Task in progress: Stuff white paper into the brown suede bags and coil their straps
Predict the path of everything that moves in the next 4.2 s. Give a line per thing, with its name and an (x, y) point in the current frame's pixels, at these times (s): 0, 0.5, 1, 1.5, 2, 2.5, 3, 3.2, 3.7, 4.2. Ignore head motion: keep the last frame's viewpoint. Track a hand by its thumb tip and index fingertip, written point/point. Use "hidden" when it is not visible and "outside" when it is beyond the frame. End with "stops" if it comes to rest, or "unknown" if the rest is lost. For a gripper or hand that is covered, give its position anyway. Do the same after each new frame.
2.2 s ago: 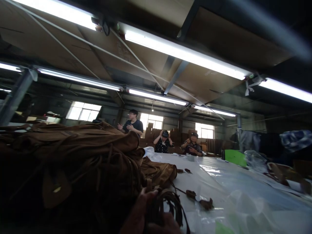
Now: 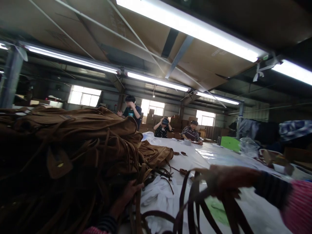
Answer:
long brown suede strap with metal clips: (151, 215) (164, 189) (152, 225) outside outside outside (175, 212) (180, 217) (209, 198) outside
left hand: (147, 183)/(142, 185) (145, 182)/(142, 187) (150, 177)/(149, 181) (150, 165)/(151, 166) (141, 185)/(146, 176) outside (107, 206)/(117, 194) (100, 222)/(112, 213) (105, 226)/(117, 214) outside/(128, 215)

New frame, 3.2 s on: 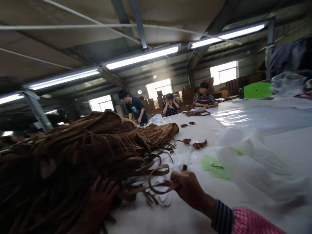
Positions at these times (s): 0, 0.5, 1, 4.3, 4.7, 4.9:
long brown suede strap with metal clips: (158, 185) (190, 164) (196, 220) outside outside outside
left hand: (109, 195)/(119, 187) (108, 198)/(119, 189) (107, 205)/(120, 190) outside/(182, 226) outside outside
right hand: (167, 178)/(174, 184) (219, 134)/(218, 141) (166, 173)/(180, 178) outside outside outside

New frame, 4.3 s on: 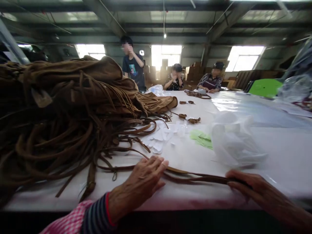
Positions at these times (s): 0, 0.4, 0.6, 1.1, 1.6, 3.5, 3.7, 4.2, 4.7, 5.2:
long brown suede strap with metal clips: (195, 177) (195, 181) (191, 187) (165, 194) (155, 196) (181, 185) (169, 186) (154, 176) (150, 171) (149, 172)
left hand: (161, 178)/(165, 166) (159, 175)/(157, 178) (146, 177)/(150, 182) (144, 186)/(146, 194) (145, 187)/(142, 194) (155, 231)/(145, 232) outside unknown
right hand: (230, 183)/(230, 187) (232, 192)/(229, 193) (224, 194)/(228, 202) (183, 164)/(181, 168) (174, 171)/(174, 168) (201, 169)/(196, 170) (186, 166)/(179, 174) (163, 171)/(159, 168) (177, 171)/(181, 169) (154, 154)/(143, 155)

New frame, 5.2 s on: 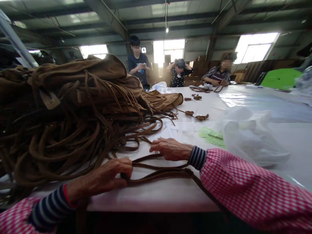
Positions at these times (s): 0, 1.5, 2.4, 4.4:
long brown suede strap with metal clips: (158, 171) (155, 166) (166, 158) (203, 103)
left hand: (129, 182)/(127, 181) (132, 161)/(124, 164) (140, 166)/(137, 168) (198, 76)/(189, 69)
right hand: (163, 152)/(151, 154) (175, 193)/(182, 176) (190, 165)/(187, 157) unknown

